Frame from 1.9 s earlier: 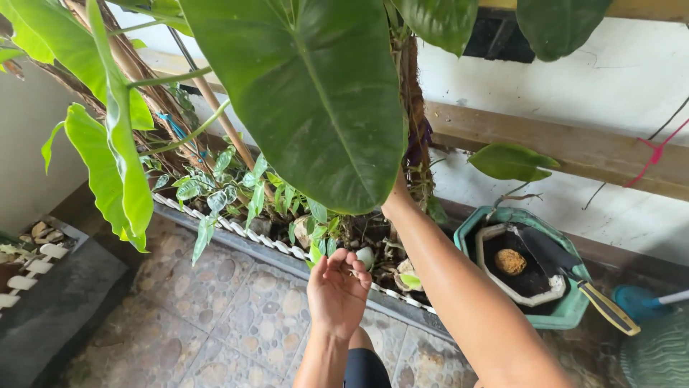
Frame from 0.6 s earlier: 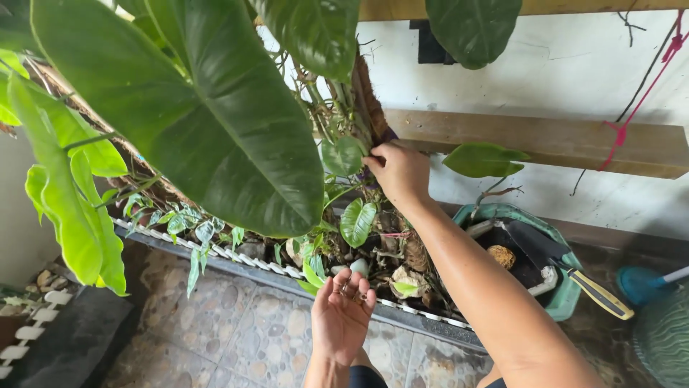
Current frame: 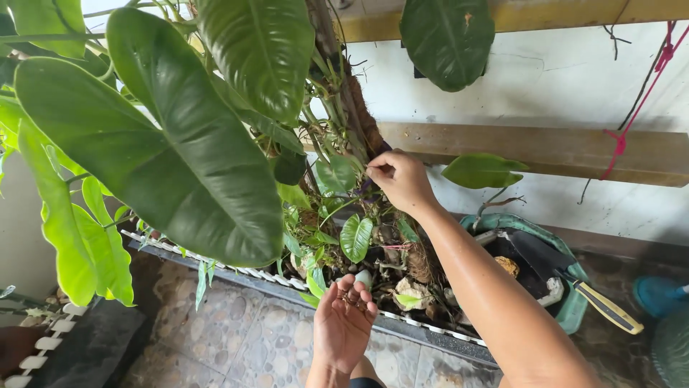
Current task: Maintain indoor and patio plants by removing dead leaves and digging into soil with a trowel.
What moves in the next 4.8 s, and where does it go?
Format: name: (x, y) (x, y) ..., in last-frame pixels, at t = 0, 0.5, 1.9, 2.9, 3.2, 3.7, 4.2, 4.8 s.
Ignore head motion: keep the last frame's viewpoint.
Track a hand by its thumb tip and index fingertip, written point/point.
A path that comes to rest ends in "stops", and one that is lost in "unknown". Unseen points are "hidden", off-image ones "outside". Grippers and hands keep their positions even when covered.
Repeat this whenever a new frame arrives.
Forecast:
bunch of dry brown leaves and twigs: (352, 299) (343, 271) hidden hidden (337, 295) (337, 254) hidden hidden
left hand: (334, 285)/(349, 280) (323, 259)/(340, 254) (319, 256)/(338, 252) (316, 297)/(322, 291) (324, 281)/(334, 289) (320, 246)/(345, 250) (326, 188)/(324, 189) (323, 193)/(321, 186)
right hand: (369, 172)/(371, 167) (350, 267)/(350, 261) (361, 189)/(361, 186) (340, 163)/(336, 170) (335, 267)/(338, 266) (338, 276)/(344, 268) (358, 218)/(360, 207) (345, 218)/(352, 187)

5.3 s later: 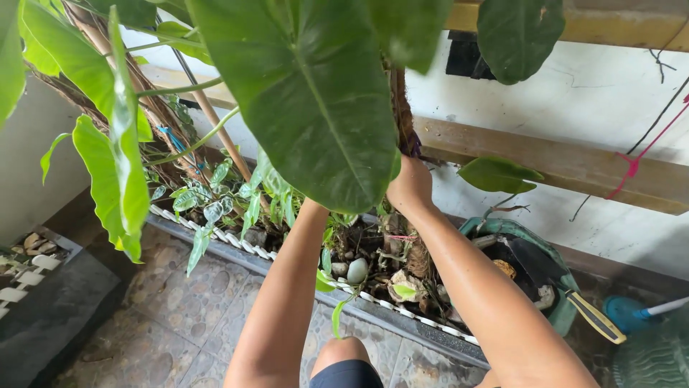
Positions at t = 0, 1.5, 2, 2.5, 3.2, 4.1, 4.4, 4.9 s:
bunch of dry brown leaves and twigs: hidden hidden (339, 293) hidden hidden (364, 321) (399, 326) (392, 332)
left hand: (340, 157)/(338, 145) (338, 281)/(346, 285) (339, 282)/(346, 283) (356, 269)/(365, 278) (336, 284)/(344, 287) (354, 302)/(371, 300) (375, 311)/(390, 311) (385, 327)/(387, 328)
right hand: (381, 165)/(385, 160) (427, 237)/(424, 225) (413, 252)/(414, 246) (422, 266)/(422, 258) (415, 299)/(423, 281) (413, 316)/(427, 302) (425, 351)/(423, 327) (410, 345)/(402, 327)

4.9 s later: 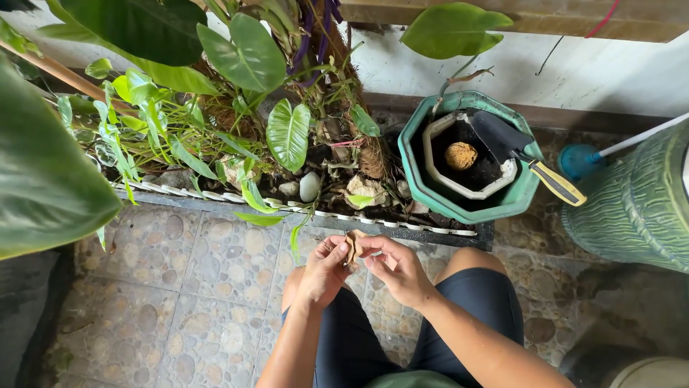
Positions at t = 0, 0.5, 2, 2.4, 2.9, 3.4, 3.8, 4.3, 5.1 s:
green octagonal pot with nested white pot: (469, 157) (469, 157) (467, 152) (493, 169) (590, 156) (524, 151) (486, 144) (463, 151) (472, 151)
bunch of dry brown leaves and twigs: (350, 249) (329, 240) (307, 243) (308, 241) (321, 239) (323, 239) (321, 240) (321, 236) (328, 238)
left hand: (343, 244)/(346, 244) (318, 238)/(318, 244) (294, 242)/(298, 241) (294, 240)/(296, 242) (308, 236)/(310, 238) (311, 234)/(318, 230) (309, 235)/(313, 233) (309, 232)/(311, 232) (315, 234)/(316, 239)
right hand: (367, 262)/(358, 243) (417, 233)/(417, 232) (527, 172)/(523, 173) (553, 204)/(553, 197) (657, 208)/(661, 198) (582, 194)/(582, 192) (539, 183)/(538, 183) (514, 183)/(514, 184) (526, 174)/(527, 177)

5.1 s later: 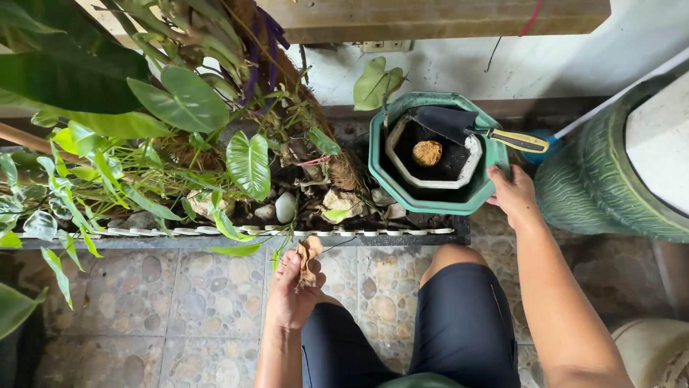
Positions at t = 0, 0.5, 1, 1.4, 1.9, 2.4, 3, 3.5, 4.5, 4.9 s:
green octagonal pot with nested white pot: (437, 152) (435, 159) (435, 159) (435, 159) (443, 158) (454, 168) (437, 165) stops
black trowel with yellow and black handle: (477, 129) (477, 129) (477, 129) (477, 129) (477, 129) (477, 129) (477, 129) (446, 120) (446, 202) (412, 220)
bunch of dry brown leaves and twigs: (308, 260) (299, 260) (285, 276) (283, 279) (296, 267) (298, 263) (314, 259) (309, 287) (410, 260) (388, 251)
left hand: (294, 257)/(296, 262) (285, 258)/(288, 261) (270, 275)/(274, 279) (267, 276)/(271, 280) (280, 264)/(284, 266) (285, 262)/(287, 264) (301, 255)/(303, 257) (295, 285)/(298, 287) (407, 236)/(414, 229) (410, 247)/(410, 247)
right hand: (491, 167)/(493, 169) (502, 147)/(513, 151) (401, 95)/(377, 86) (388, 110)/(400, 84) (380, 185)/(395, 176) (440, 222)/(451, 208) (480, 164)/(480, 142) (452, 107)/(441, 104) (435, 245)/(436, 223) (417, 253)/(407, 238)

